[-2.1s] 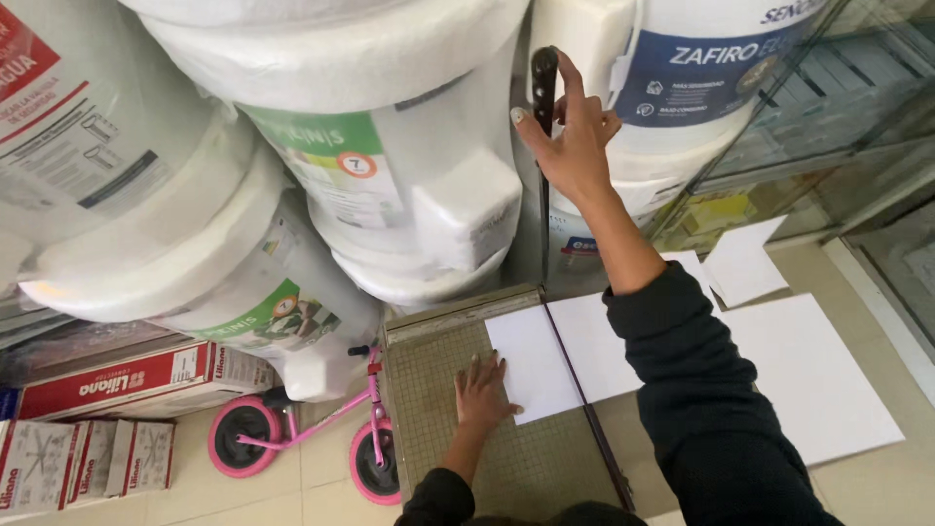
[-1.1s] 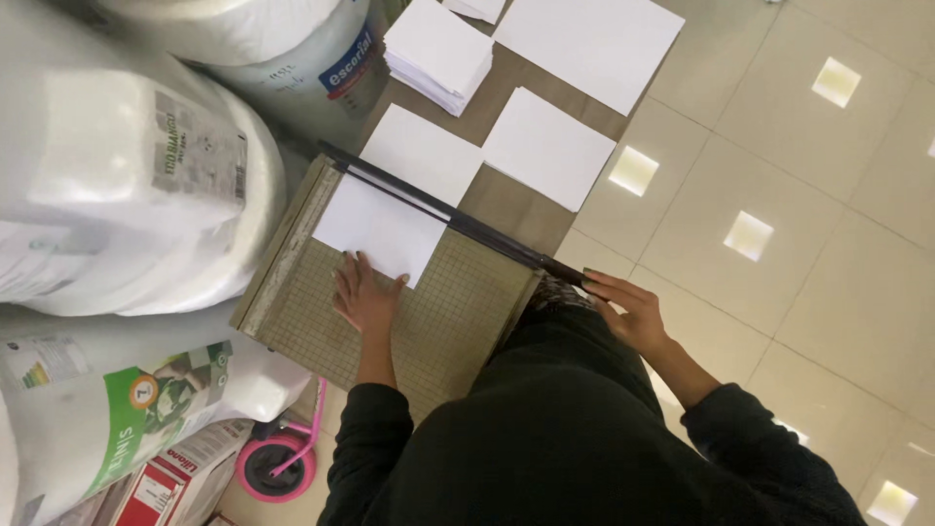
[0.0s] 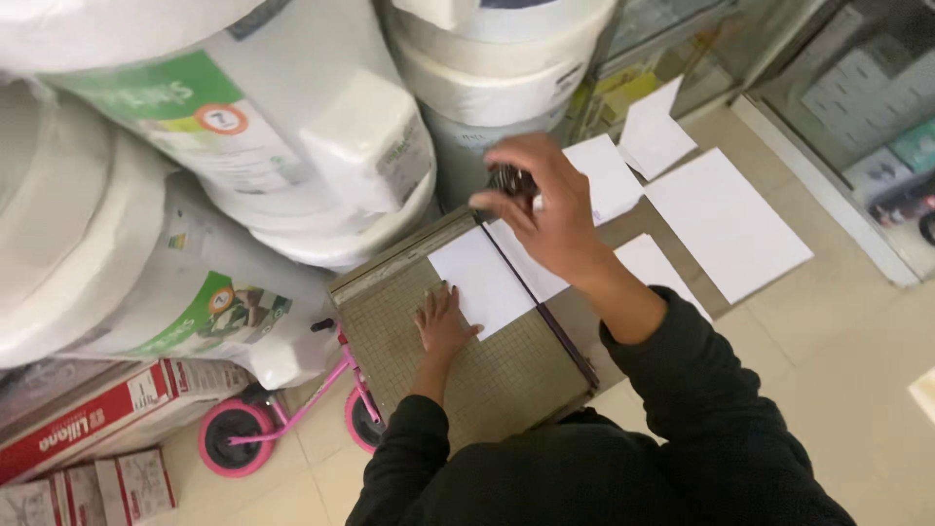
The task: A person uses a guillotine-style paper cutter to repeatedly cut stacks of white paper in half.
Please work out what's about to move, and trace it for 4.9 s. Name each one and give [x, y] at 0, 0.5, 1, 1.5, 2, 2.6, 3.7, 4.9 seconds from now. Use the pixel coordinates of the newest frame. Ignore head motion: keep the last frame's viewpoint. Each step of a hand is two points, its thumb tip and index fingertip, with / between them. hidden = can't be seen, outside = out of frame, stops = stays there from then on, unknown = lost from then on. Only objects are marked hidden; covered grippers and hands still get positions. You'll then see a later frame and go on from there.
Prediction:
black paper cutter blade arm: [494, 197] [413, 71] [416, 107] stops
white paper half sheets: [481, 281] [479, 275] [524, 276] [548, 240] [542, 239] [650, 281] [648, 295] [648, 261]
white paper half sheets: [529, 266] [529, 266] [529, 266] [522, 257] [521, 258] [619, 301] [611, 300] hidden
left hand: [482, 326]/[455, 287] [480, 325]/[452, 284] [528, 319]/[494, 284] [576, 269]/[533, 261] [581, 273]/[539, 255] [612, 285]/[578, 283] [597, 270]/[596, 249] unknown
right hand: [474, 189]/[487, 147] [414, 122]/[413, 51] [544, 285]/[556, 263] [563, 264]/[576, 253] [562, 258]/[569, 250] [671, 299]/[678, 288] [693, 312]/[657, 320] outside/[910, 371]

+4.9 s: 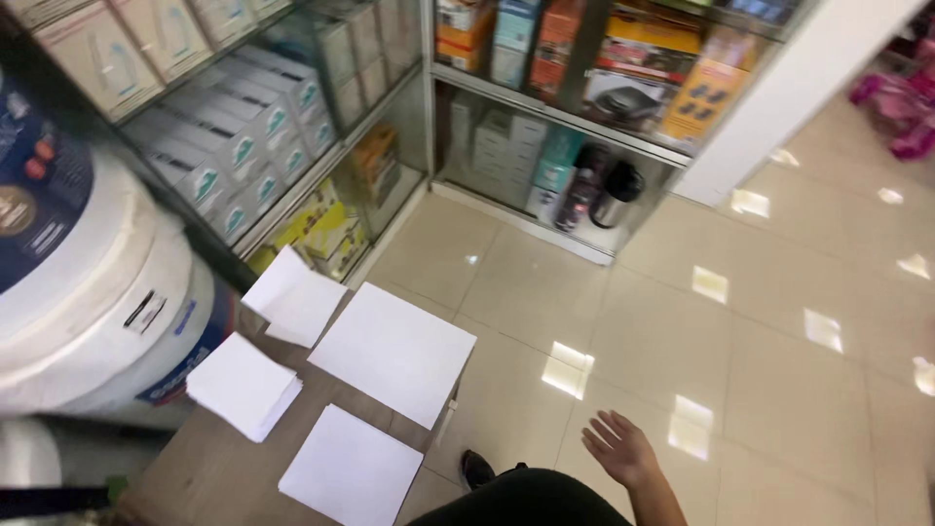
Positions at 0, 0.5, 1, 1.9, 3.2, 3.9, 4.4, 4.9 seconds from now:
white paper sheets: [392, 354] [392, 354] [392, 354] [392, 354] [361, 369] [342, 410] outside outside

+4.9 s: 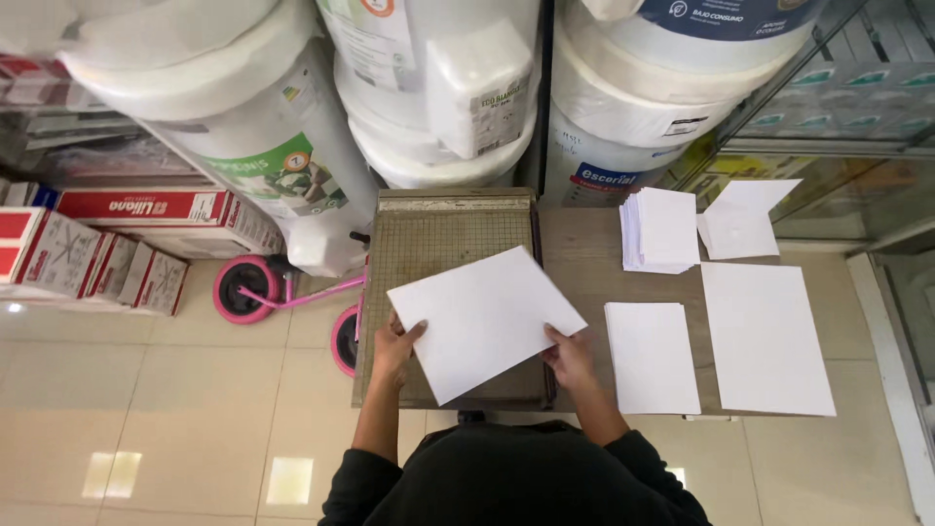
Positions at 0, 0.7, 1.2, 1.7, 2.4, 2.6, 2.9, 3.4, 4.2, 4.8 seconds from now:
black paper cutter blade arm: [545, 66] [545, 66] [545, 66] [545, 66] [545, 66] [545, 66] [545, 66] [545, 66] [545, 66] [576, 99]
white paper sheets: [486, 321] [492, 282] [527, 275] [547, 269] [545, 268] [545, 267] [541, 268] [540, 262] [537, 263] [546, 276]
left hand: [428, 321]/[402, 306] [437, 283]/[404, 263] [489, 272]/[465, 249] [493, 301]/[489, 253] [490, 306]/[486, 254] [492, 306]/[486, 255] [492, 306]/[485, 255] [495, 300]/[486, 247] [487, 299]/[478, 246] [496, 307]/[488, 256]
right hand: [544, 322]/[553, 323] [576, 335]/[593, 337] [592, 319]/[592, 324] [612, 319]/[627, 323] [611, 313]/[622, 319] [612, 313]/[623, 319] [614, 314]/[631, 322] [614, 271]/[630, 273] outside [574, 42]/[602, 13]

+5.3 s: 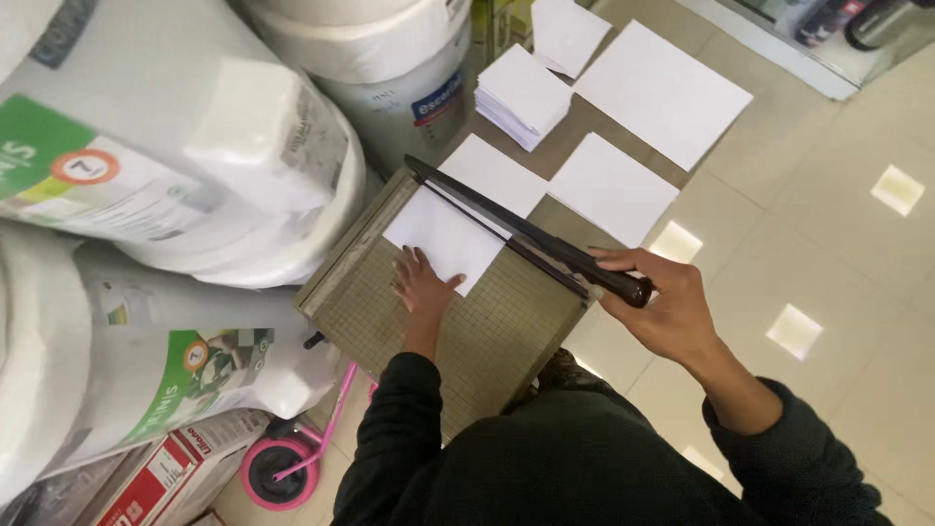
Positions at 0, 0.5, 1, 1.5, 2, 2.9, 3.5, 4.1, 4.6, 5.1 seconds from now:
black paper cutter blade arm: [526, 231] [529, 250] [501, 202] [293, 53] [306, 90] stops
white paper sheets: [444, 238] [442, 246] [445, 239] [452, 232] [469, 218] [486, 185] [485, 181] [483, 178] [503, 173] [598, 195]
white paper half sheets: [494, 177] [494, 177] [494, 177] [494, 177] [494, 177] [481, 192] [480, 186] [481, 180] [499, 178] [591, 199]
left hand: [463, 277]/[416, 250] [462, 286]/[415, 258] [465, 277]/[417, 251] [473, 268]/[421, 244] [478, 242]/[441, 225] [530, 191]/[484, 204] [534, 187]/[489, 196] [537, 191]/[492, 196] [538, 189]/[483, 191] [574, 216]/[549, 209]
right hand: [598, 291]/[599, 268] [630, 325]/[634, 314] [530, 239]/[543, 212] [271, 41]/outside [504, 209]/[507, 190] [524, 187]/[530, 170] [520, 190]/[531, 170] [511, 183]/[526, 165] [554, 177]/[552, 175] [638, 194]/[645, 193]

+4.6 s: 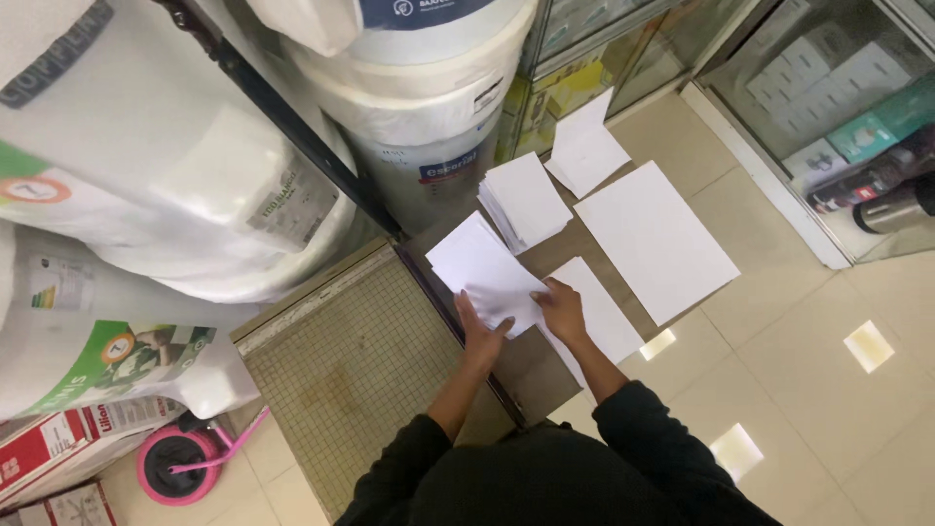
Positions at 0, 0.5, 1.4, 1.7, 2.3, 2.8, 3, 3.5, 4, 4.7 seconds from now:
white paper sheets: [488, 275] [576, 323] stops
white paper half sheets: [485, 272] [571, 320] hidden hidden hidden hidden hidden hidden hidden hidden
left hand: [513, 314]/[461, 290] [544, 339]/[524, 319] [621, 341]/[607, 322] [677, 327]/[667, 287] [688, 309]/[662, 282] [661, 277]/[651, 278] [665, 278]/[656, 279] [683, 276]/[671, 272] [678, 277]/[664, 272] [664, 279]/[660, 279]
right hand: [536, 295]/[536, 290] [611, 340]/[619, 339] [676, 293]/[685, 273] [700, 280]/[719, 260] [713, 281]/[710, 266] [691, 300]/[692, 282] [684, 300]/[690, 267] [685, 291]/[688, 261] [686, 293]/[689, 260] [688, 297]/[702, 262]

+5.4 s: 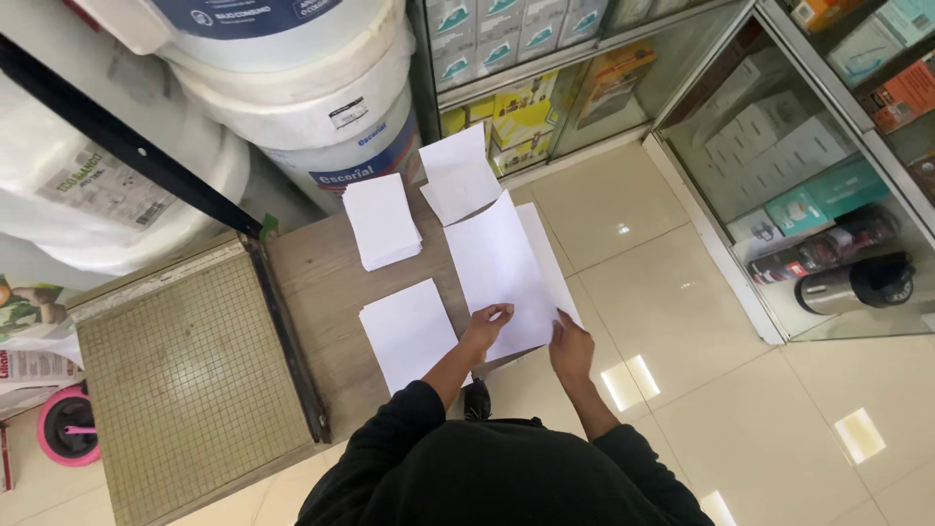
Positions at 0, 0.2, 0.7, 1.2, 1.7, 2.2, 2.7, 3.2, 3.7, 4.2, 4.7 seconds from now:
white paper sheets: [503, 278] [510, 266] [442, 301] [258, 336] [173, 355] [243, 321] [275, 290] [285, 288] [285, 288] [264, 288] [265, 289]
left hand: [514, 308]/[513, 305] [493, 306]/[478, 292] [374, 304]/[370, 301] [189, 399]/[190, 399] [117, 422]/[120, 425] [153, 384]/[150, 384] [216, 359]/[202, 326] [225, 355]/[211, 319] [226, 356]/[211, 321] [221, 354]/[206, 318] [222, 353]/[205, 313]
right hand: [557, 322]/[553, 308] [571, 309]/[567, 297] [516, 312]/[513, 300] [400, 296]/[400, 288] [318, 330]/[323, 327] [326, 328]/[342, 311] [358, 286]/[363, 273] [366, 281]/[371, 269] [369, 278]/[373, 266] [356, 269]/[358, 254] [23, 58]/outside

